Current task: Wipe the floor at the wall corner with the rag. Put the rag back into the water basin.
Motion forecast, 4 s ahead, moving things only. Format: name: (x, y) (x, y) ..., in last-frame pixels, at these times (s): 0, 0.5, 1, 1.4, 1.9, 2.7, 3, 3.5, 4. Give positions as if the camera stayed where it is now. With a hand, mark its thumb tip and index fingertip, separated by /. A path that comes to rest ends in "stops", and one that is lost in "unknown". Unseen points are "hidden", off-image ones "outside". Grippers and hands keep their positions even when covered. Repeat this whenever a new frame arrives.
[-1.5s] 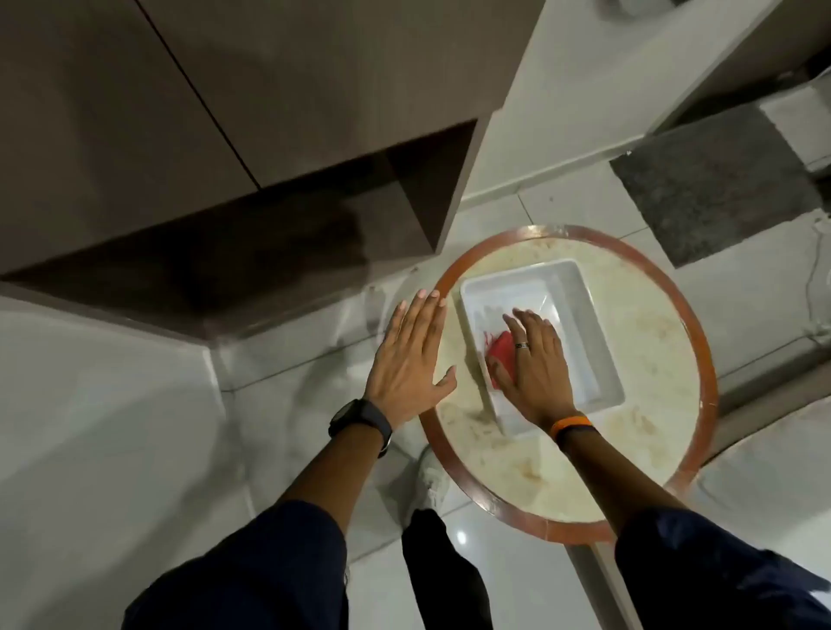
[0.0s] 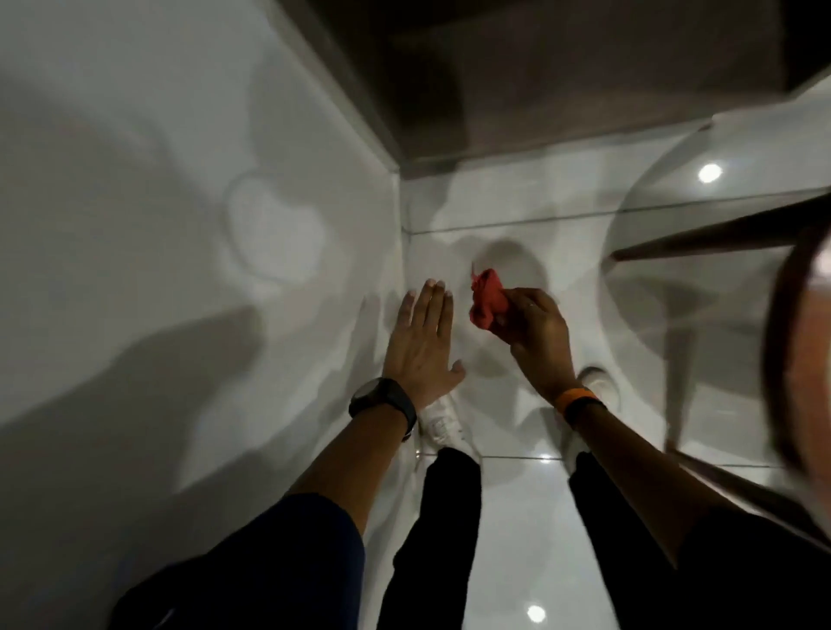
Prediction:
red rag: (488, 300) (410, 310) (410, 285) (408, 262) (408, 291) (413, 374) (446, 346) outside outside
left hand: (458, 361)/(436, 293) (402, 313)/(398, 271) (399, 295)/(398, 254) (399, 296)/(399, 255) (400, 309)/(400, 264) (398, 343)/(398, 294) (410, 344)/(404, 287) (824, 352)/(817, 207) outside
right hand: (500, 331)/(497, 302) (412, 308)/(420, 299) (417, 285)/(416, 281) (410, 274)/(416, 264) (409, 292)/(414, 283) (420, 379)/(415, 382) (452, 350)/(447, 345) outside outside

